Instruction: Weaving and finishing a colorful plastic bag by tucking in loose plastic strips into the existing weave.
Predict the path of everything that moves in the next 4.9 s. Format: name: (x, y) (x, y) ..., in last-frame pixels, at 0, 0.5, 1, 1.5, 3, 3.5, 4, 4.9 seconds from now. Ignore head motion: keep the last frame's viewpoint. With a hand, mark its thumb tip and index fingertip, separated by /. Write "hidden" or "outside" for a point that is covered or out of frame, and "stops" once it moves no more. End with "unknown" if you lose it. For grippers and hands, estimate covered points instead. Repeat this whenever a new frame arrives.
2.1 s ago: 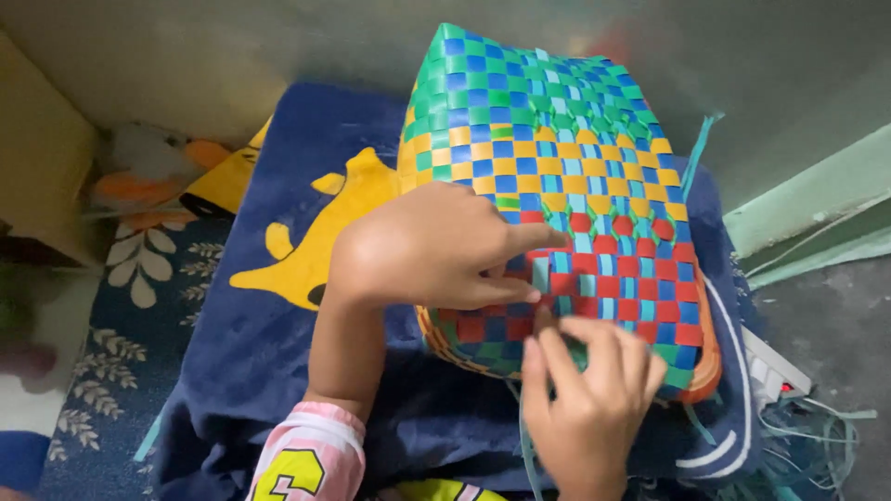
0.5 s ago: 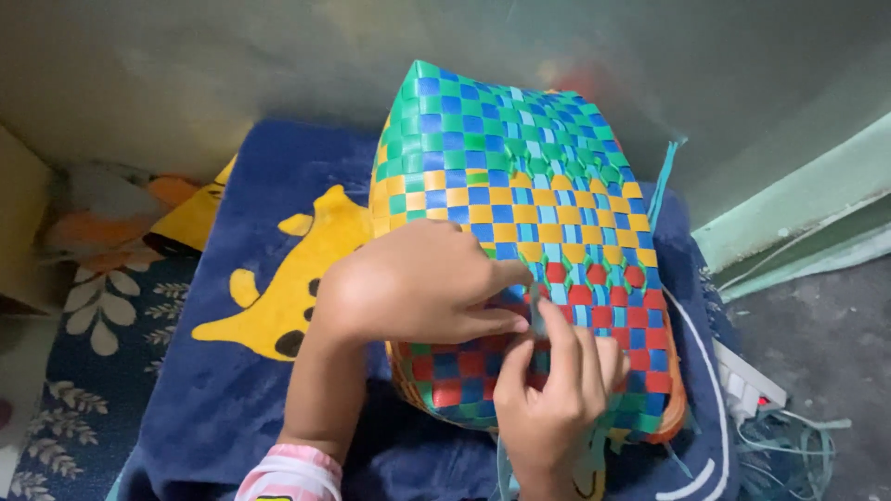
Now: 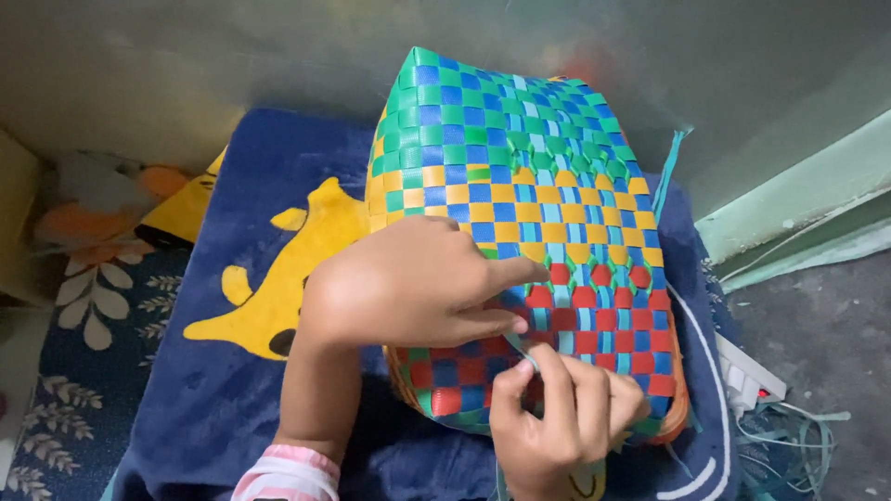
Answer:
multicolored woven plastic bag: (526, 232) (522, 235) (522, 232) (530, 245) (467, 234) stops
long light blue plastic strip: (522, 351) (522, 352) (524, 344) (520, 341) (438, 405) stops
navy blanket with yellow cartoon print: (258, 345) (258, 345) (258, 345) (258, 345) (258, 345) (314, 393) (324, 362) (451, 394)
left hand: (516, 316)/(525, 265) (516, 318)/(523, 267) (524, 326)/(538, 268) (521, 328)/(543, 272) (469, 485)/(470, 400) outside outside outside
right hand: (535, 364)/(535, 353) (526, 372)/(522, 359) (511, 351)/(516, 348) (523, 363)/(524, 356) unknown

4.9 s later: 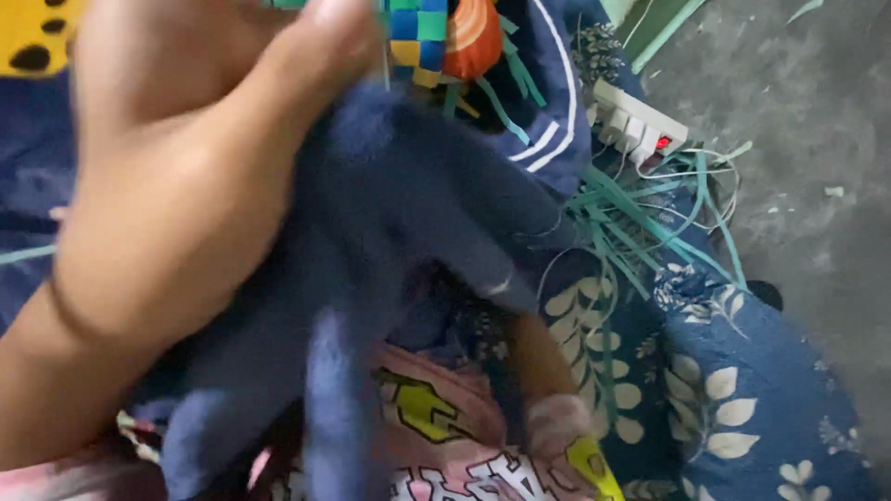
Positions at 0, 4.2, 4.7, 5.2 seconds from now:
navy blanket with yellow cartoon print: (348, 223) hidden (172, 223) (189, 234)

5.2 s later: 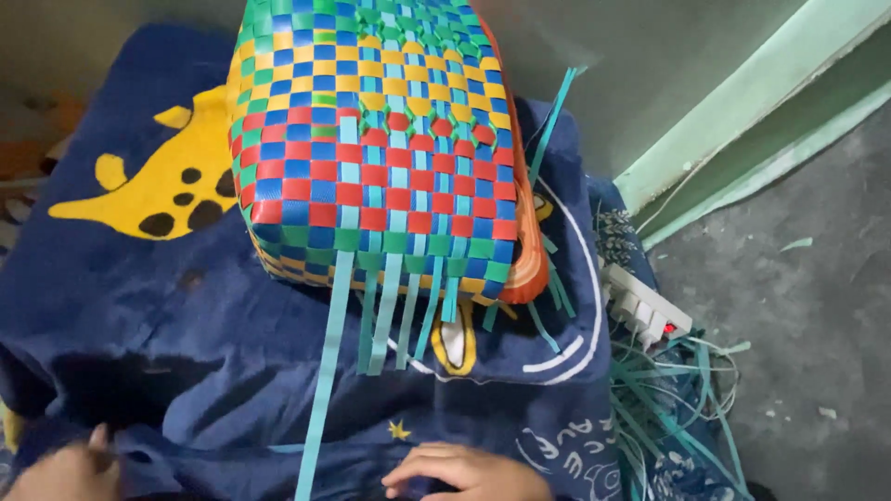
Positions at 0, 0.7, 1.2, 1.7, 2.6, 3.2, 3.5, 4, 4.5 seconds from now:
multicolored woven plastic bag: (379, 139) (379, 139) (398, 133) (393, 117) (404, 123) (410, 124) (411, 138) (403, 114) (408, 120)
long light blue plastic strip: (337, 306) (337, 306) (368, 308) (373, 295) (374, 253) (374, 253) (381, 240) (363, 200) (385, 226)
navy blanket with yellow cartoon print: (251, 320) (175, 264) stops
left hand: (36, 421)/(46, 454) (300, 73)/(305, 59) (336, 103)/(329, 94) (364, 138)/(343, 125) (385, 130)/(360, 97) (380, 124)/(368, 124) (387, 88)/(372, 76) (368, 34)/(352, 66) outside/(343, 22)
right hand: (420, 497)/(392, 482) (418, 367)/(415, 343) (337, 403)/(336, 402) (361, 348)/(382, 371) (424, 265)/(414, 252) (385, 72)/(394, 68) (406, 85)/(406, 95) (373, 117)/(396, 52) (375, 135)/(387, 92)

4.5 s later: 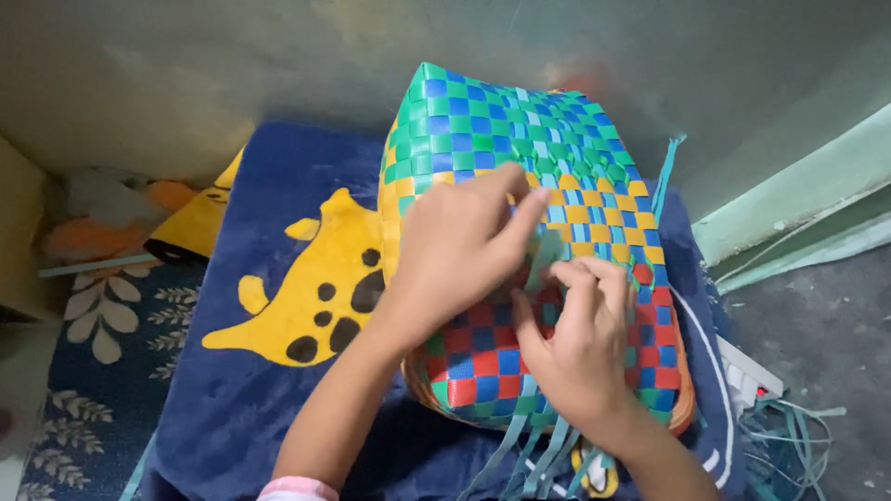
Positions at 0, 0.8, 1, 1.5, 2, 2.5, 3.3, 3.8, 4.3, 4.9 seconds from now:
multicolored woven plastic bag: (532, 248) (532, 248) (532, 248) (532, 248) (532, 248) (532, 248) (526, 251) (527, 243) (522, 242) (515, 239)
long light blue plastic strip: (528, 387) (525, 296) (529, 305) (522, 296) (524, 285) (506, 270) (520, 283) (522, 260) (525, 234) (524, 264)
left hand: (539, 194)/(516, 214) (405, 136)/(402, 148) (417, 151)/(417, 163) (459, 178)/(458, 184) (435, 173)/(433, 179) (440, 177)/(439, 181) (485, 227)/(478, 164) (493, 278)/(478, 199) (483, 267)/(473, 195) (481, 265)/(468, 200)
right hand: (521, 298)/(548, 269) (527, 299)/(526, 291) (527, 310)/(526, 302) (498, 290)/(509, 283) (520, 291)/(528, 282) (494, 283)/(502, 280) (508, 258)/(517, 245) (519, 218)/(536, 216) (517, 249)/(526, 227) (518, 273)/(515, 246)

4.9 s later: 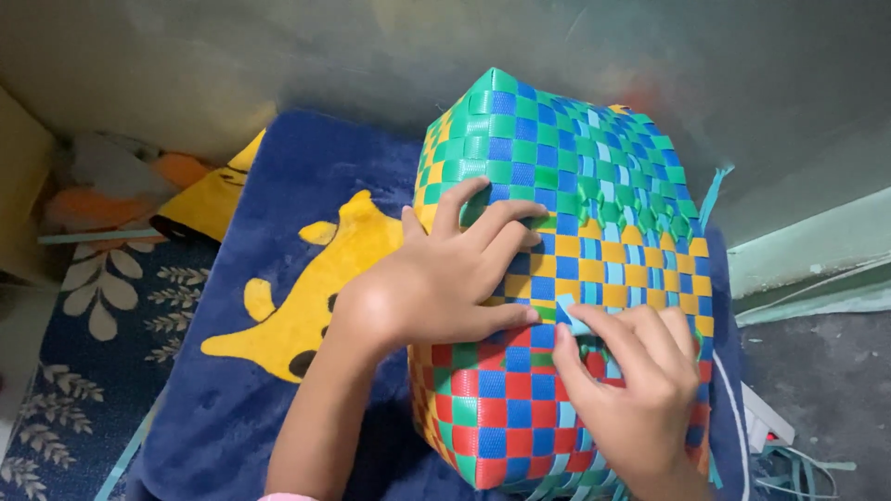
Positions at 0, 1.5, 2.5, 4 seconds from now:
multicolored woven plastic bag: (560, 283) (570, 296) (585, 322) (570, 276)
long light blue plastic strip: (571, 317) (563, 305) (582, 313) (584, 257)
left hand: (528, 320)/(521, 242) (534, 302)/(526, 231) (567, 329)/(555, 219) (464, 71)/(445, 111)
right hand: (571, 336)/(574, 308) (563, 318)/(563, 315) (602, 227)/(611, 234) (566, 288)/(595, 233)

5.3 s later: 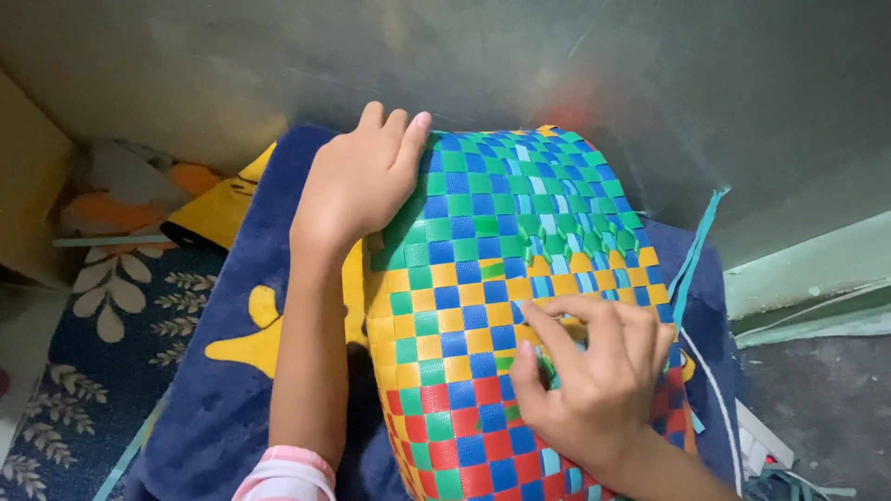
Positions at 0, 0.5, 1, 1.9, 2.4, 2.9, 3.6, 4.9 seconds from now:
multicolored woven plastic bag: (522, 317) (525, 327) (527, 334) (525, 338) (520, 327) (525, 329) stops
long light blue plastic strip: (525, 312) (514, 282) (512, 265) (517, 248) (518, 281) (515, 258) (504, 265) (499, 222)
left hand: (420, 122)/(404, 146) (415, 122)/(401, 158) (449, 129)/(424, 146) (456, 141)/(424, 144) (455, 139)/(424, 137) (456, 143)/(424, 137) (450, 137)/(416, 146) (451, 136)/(420, 143)
right hand: (531, 342)/(525, 305) (525, 295)/(512, 263) (504, 212)/(510, 224) (508, 261)/(532, 231) (517, 279)/(517, 273) (505, 265)/(502, 237) (502, 271)/(504, 272) (498, 242)/(488, 192)

